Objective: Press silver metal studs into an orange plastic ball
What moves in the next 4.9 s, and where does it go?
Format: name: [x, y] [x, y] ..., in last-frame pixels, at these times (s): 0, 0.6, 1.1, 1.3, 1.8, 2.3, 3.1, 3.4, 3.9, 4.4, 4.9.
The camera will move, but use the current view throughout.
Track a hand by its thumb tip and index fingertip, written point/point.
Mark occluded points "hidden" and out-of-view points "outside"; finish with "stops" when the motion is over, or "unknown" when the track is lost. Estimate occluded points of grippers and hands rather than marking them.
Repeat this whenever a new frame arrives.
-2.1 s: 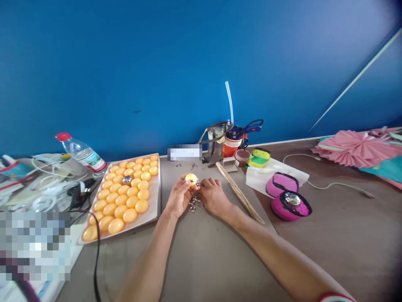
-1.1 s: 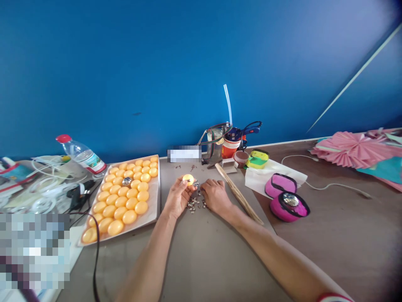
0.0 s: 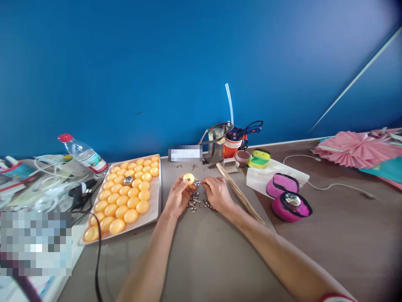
orange plastic ball with silver studs: [189, 180] [189, 179] [191, 180] [193, 181] stops
left hand: [187, 180]/[189, 177] [188, 180]/[189, 177] [190, 182]/[192, 178] [191, 182]/[193, 178] [194, 184]/[194, 179] stops
right hand: [205, 185]/[201, 186] [203, 182]/[202, 177] [203, 182]/[203, 181] [202, 183]/[204, 181] [201, 184]/[203, 184] [200, 184]/[202, 185] [200, 184]/[201, 186] [201, 184]/[201, 186] [200, 184]/[201, 186] [201, 183]/[205, 184] [201, 184]/[205, 184]

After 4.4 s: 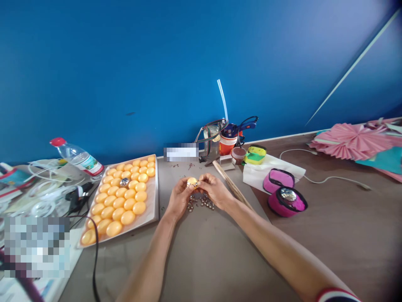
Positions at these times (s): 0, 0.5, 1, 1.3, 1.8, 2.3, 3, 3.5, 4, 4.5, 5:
orange plastic ball with silver studs: [192, 183] [190, 182] [188, 181] [188, 180] [186, 179] stops
left hand: [194, 185]/[194, 180] [192, 184]/[192, 180] [188, 182]/[191, 178] [188, 182]/[189, 176] [183, 180]/[187, 176] [181, 180]/[186, 173] stops
right hand: [196, 182]/[201, 183] [196, 183]/[201, 183] [199, 180]/[203, 180] [201, 184]/[196, 185] [204, 186]/[204, 188] [204, 190]/[202, 192] [202, 191]/[200, 194] [201, 194]/[201, 196] [201, 186]/[198, 189] [204, 175]/[206, 176] [206, 179]/[209, 176]

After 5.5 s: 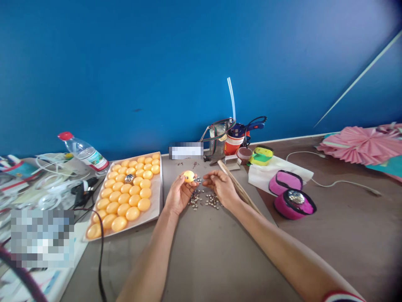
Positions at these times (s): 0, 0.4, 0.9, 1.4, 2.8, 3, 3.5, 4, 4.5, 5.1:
orange plastic ball with silver studs: [188, 177] [189, 177] [190, 177] [192, 177] [195, 179] [196, 179] [196, 180] [196, 180] [198, 180] [192, 177]
left hand: [185, 176]/[189, 173] [185, 176]/[189, 174] [187, 177]/[190, 174] [189, 178]/[192, 174] [195, 180]/[195, 175] [195, 180]/[195, 176] [195, 181]/[194, 176] [197, 182]/[195, 177] [197, 183]/[196, 177] [191, 179]/[193, 174]
right hand: [211, 176]/[211, 175] [211, 181]/[214, 176] [210, 174]/[211, 173] [204, 180]/[206, 179] [201, 183]/[202, 185] [201, 184]/[202, 185] [201, 184]/[203, 186] [202, 184]/[204, 184] [202, 182]/[205, 180] [207, 186]/[202, 183]

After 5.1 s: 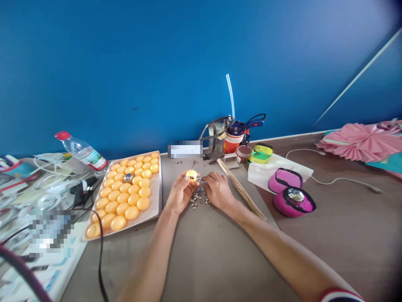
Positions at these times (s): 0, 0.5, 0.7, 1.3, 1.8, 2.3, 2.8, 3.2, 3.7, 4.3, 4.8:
left hand: [190, 178]/[192, 173] [189, 177]/[193, 173] [186, 175]/[192, 174] [183, 173]/[191, 175] [185, 174]/[191, 175] [190, 177]/[195, 175] [194, 179]/[196, 174] [194, 179]/[196, 174] [194, 179]/[197, 175] [197, 181]/[198, 176] [190, 178]/[191, 169]
right hand: [206, 185]/[201, 181] [207, 187]/[207, 187] [204, 185]/[204, 184] [205, 188]/[204, 191] [203, 178]/[206, 180] [201, 180]/[203, 182] [200, 181]/[201, 183] [201, 181]/[202, 183] [201, 182]/[202, 183] [201, 180]/[205, 177] [211, 173]/[210, 173]

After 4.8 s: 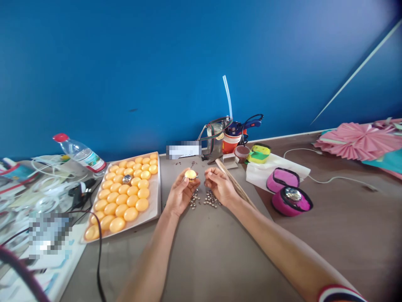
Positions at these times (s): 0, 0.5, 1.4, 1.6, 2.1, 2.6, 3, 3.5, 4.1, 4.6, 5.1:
orange plastic ball with silver studs: [190, 175] [189, 176] [187, 174] [182, 175] [179, 177] [180, 177] [183, 177] [186, 178] [189, 177] [190, 178] [193, 179]
left hand: [189, 179]/[189, 169] [186, 178]/[186, 169] [183, 176]/[186, 167] [178, 174]/[185, 169] [171, 173]/[185, 176] [171, 173]/[184, 178] [176, 173]/[185, 178] [181, 175]/[188, 176] [186, 178]/[186, 169] [185, 178]/[188, 170] [188, 178]/[191, 172]
right hand: [209, 173]/[209, 173] [205, 177]/[204, 178] [205, 184]/[200, 171] [205, 183]/[200, 174] [199, 189]/[196, 184] [193, 202]/[191, 188] [201, 191]/[200, 194] [205, 186]/[204, 187] [202, 180]/[200, 181] stops

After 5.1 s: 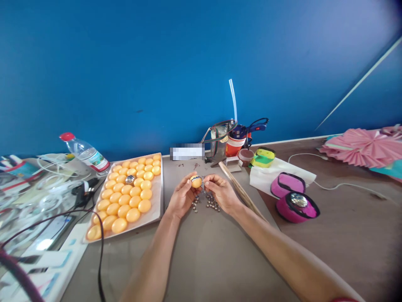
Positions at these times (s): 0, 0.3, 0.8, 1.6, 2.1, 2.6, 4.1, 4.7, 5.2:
left hand: [192, 181]/[195, 174] [194, 182]/[196, 175] [195, 184]/[197, 176] [197, 185]/[199, 177] [197, 185]/[199, 177] [198, 186]/[199, 178] [192, 182]/[193, 174] stops
right hand: [205, 182]/[206, 182] [204, 183]/[205, 184] [204, 183]/[205, 184] [204, 185]/[206, 186] [203, 185]/[206, 186] [204, 185]/[208, 186] [206, 190]/[204, 192] [204, 182]/[204, 184] [204, 184]/[206, 184]

